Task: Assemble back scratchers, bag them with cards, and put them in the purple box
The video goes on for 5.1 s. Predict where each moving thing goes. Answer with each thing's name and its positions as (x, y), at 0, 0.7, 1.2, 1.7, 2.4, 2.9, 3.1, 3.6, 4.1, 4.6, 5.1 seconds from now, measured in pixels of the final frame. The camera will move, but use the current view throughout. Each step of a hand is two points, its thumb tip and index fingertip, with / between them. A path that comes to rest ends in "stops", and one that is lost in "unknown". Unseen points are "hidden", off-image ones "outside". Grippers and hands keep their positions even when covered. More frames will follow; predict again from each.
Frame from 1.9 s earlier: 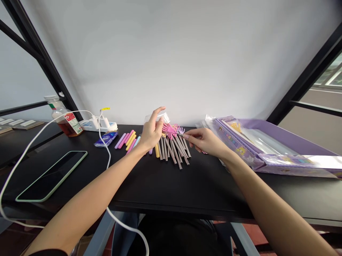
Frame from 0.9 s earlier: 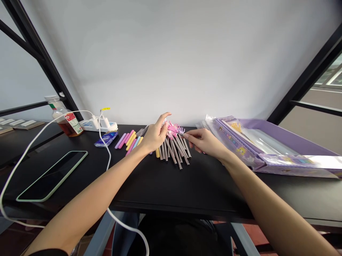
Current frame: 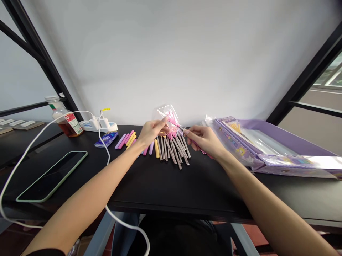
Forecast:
pink back scratcher: (182, 129) (169, 125) (161, 120) (163, 120) (163, 116) (163, 116) (160, 115) (168, 118) (167, 119) (187, 143) (194, 164)
clear plastic bag: (166, 116) (150, 116) (149, 109) (158, 113) (160, 110) (161, 111) (159, 113) (166, 116) (166, 116) (188, 141) (194, 166)
left hand: (167, 115)/(167, 127) (164, 114)/(165, 122) (179, 125)/(182, 133) (176, 123)/(178, 125) (180, 130)/(181, 131) (181, 131)/(180, 133) (175, 126)/(177, 129) (182, 133)/(186, 133) (185, 147)/(189, 139) (189, 175)/(187, 177) (177, 128)/(176, 128)
right hand: (183, 130)/(187, 138) (180, 139)/(184, 138) (178, 142)/(182, 132) (180, 145)/(182, 132) (182, 140)/(192, 144) (182, 140)/(191, 143) (188, 138)/(182, 132) (180, 142)/(187, 141) (180, 137)/(187, 135) (184, 128)/(189, 135) (182, 160)/(189, 158)

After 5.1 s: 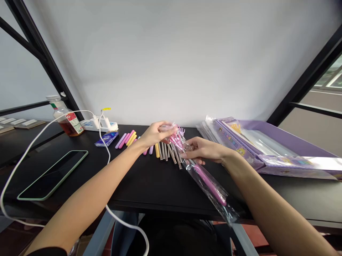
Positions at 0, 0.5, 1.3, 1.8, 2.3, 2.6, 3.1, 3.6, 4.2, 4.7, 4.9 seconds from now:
small pink card: hidden hidden (204, 146) (204, 146) (202, 143) (191, 131) (172, 129) stops
left hand: (177, 128)/(176, 128) (179, 148)/(177, 139) (174, 137)/(172, 135) (171, 130)/(172, 128) (171, 132)/(173, 129) (172, 128)/(172, 132) (173, 125)/(172, 127) (171, 127)/(175, 127) (169, 126)/(171, 123) (168, 126)/(170, 122) (171, 122)/(172, 130)
right hand: (182, 160)/(189, 158) (186, 153)/(193, 154) (201, 143)/(202, 140) (201, 143)/(202, 139) (201, 142)/(198, 136) (192, 132)/(192, 133) (182, 125)/(175, 125) (180, 128)/(175, 128) (179, 134)/(169, 132) (178, 136)/(168, 135) (180, 134)/(177, 135)

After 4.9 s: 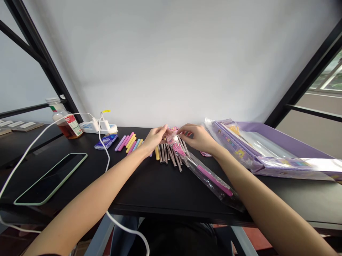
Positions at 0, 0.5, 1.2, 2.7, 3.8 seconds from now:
pink back scratcher: (198, 166) (200, 168) (194, 164) (230, 115) (249, 145)
clear plastic bag: (197, 168) (200, 170) (194, 167) (228, 112) (247, 144)
small pink card: (172, 134) (172, 137) (171, 129) (214, 83) hidden
left hand: (171, 125)/(172, 133) (178, 144)/(174, 132) (180, 137)/(169, 120) (208, 143)/(210, 139) (238, 150)/(244, 145)
right hand: (180, 136)/(177, 138) (187, 167)/(196, 161) (183, 154)/(192, 153) (229, 117)/(227, 112) (250, 141)/(243, 137)

